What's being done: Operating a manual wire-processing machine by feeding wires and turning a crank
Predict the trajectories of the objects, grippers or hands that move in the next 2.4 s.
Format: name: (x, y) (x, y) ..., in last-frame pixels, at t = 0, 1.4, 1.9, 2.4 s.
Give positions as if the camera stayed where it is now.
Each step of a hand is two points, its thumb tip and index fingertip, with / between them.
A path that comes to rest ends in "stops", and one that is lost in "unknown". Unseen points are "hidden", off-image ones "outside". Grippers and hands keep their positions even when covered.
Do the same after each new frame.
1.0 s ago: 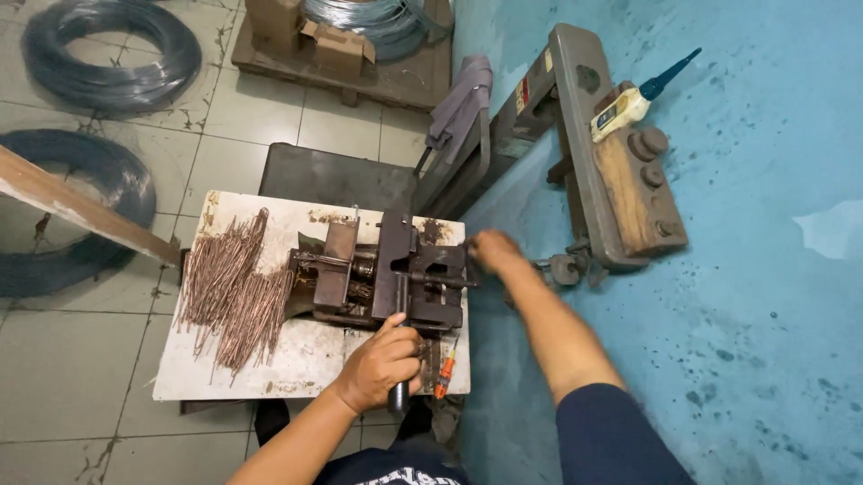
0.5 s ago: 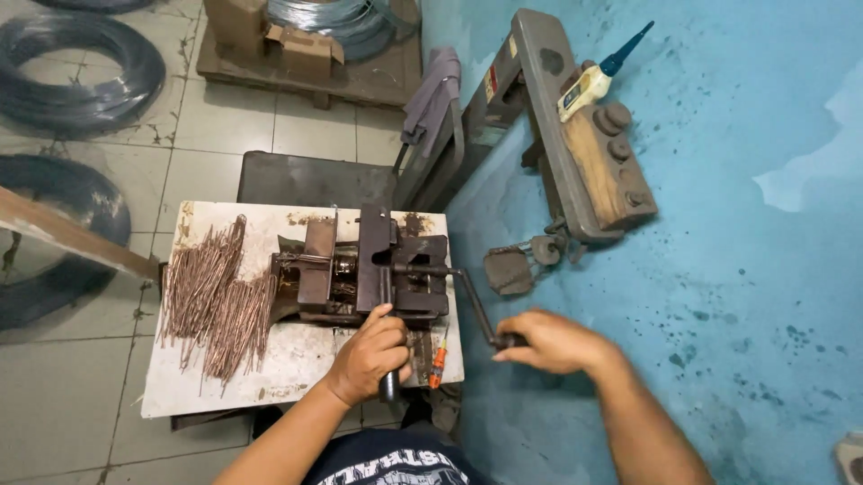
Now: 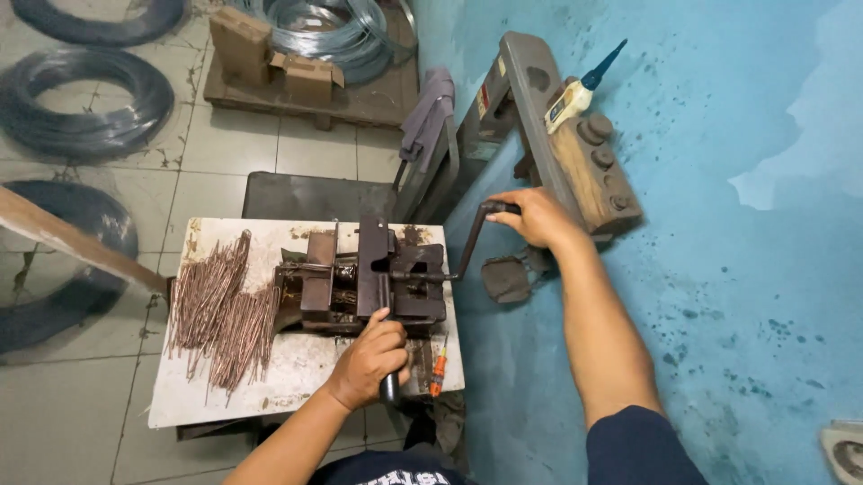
metal crank handle: (471, 242) (468, 321) (479, 319) (471, 305)
black hinged clamp lever: (383, 295) (393, 256) (373, 157) (367, 131)
left hand: (413, 361)/(403, 364) (431, 230)/(407, 247) (388, 134)/(372, 107) (345, 252)/(343, 232)
right hand: (487, 217)/(485, 201) (451, 355)/(495, 380) (464, 351)/(497, 370) (452, 337)/(465, 334)

